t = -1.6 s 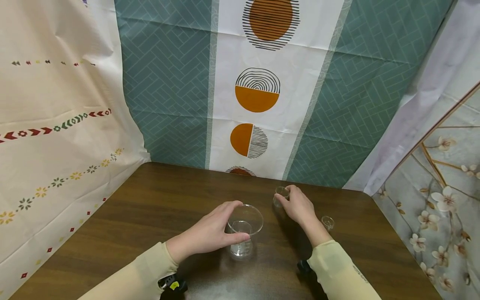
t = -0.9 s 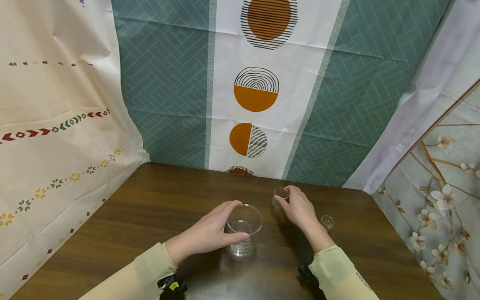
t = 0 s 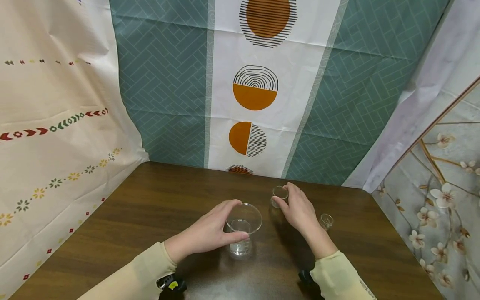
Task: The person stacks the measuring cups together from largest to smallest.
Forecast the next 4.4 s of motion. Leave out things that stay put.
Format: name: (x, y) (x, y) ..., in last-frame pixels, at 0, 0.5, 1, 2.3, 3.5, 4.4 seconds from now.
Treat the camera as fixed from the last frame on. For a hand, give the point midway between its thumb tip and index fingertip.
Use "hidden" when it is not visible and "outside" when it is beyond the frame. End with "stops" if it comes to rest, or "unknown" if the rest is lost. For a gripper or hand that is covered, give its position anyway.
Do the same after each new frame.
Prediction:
medium clear glass measuring cup: (278, 196) (279, 196) (278, 196) (273, 197) (272, 197) (269, 200)
right hand: (277, 193) (279, 195) (277, 195) (271, 195) (271, 195) (266, 200)

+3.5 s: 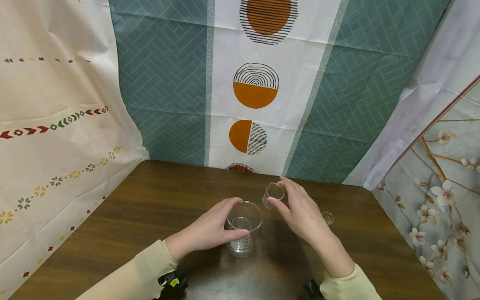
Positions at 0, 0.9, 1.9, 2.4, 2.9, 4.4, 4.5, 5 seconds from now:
medium clear glass measuring cup: (273, 195) (270, 198) (260, 204) (255, 207) (253, 209) (246, 215) stops
right hand: (272, 193) (267, 198) (257, 204) (251, 207) (249, 209) (244, 213) (244, 213) (243, 209)

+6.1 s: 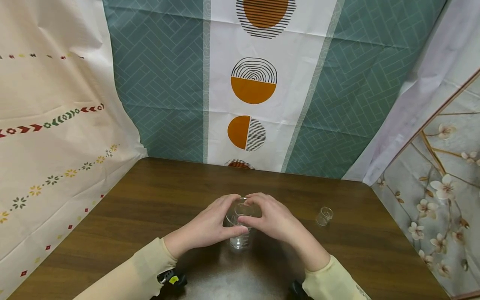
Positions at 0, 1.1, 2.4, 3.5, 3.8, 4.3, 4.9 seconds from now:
medium clear glass measuring cup: (243, 215) (241, 221) (240, 226) stops
right hand: (239, 213) (240, 220) (238, 223) (238, 218) (239, 215) (242, 212) (244, 210)

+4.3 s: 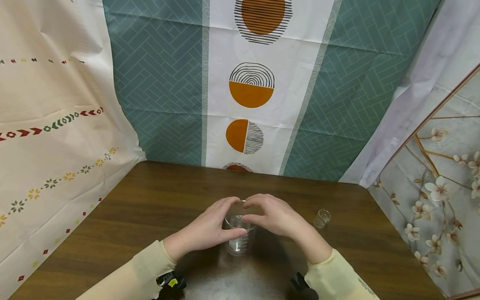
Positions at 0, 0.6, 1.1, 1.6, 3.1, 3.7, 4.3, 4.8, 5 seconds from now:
right hand: (241, 214) (242, 212) (244, 212) (245, 211) (258, 203) (265, 203) (271, 203) (276, 203) (278, 203)

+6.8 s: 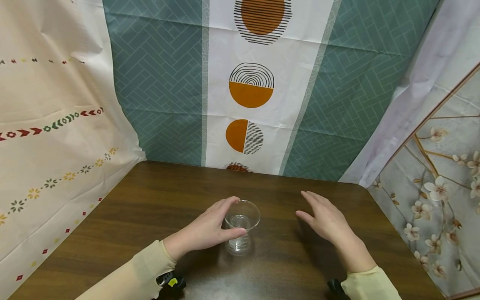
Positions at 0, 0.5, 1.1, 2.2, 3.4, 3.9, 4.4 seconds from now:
right hand: (297, 203) (302, 205) (305, 209) (311, 210) (314, 215) (319, 216) (320, 218)

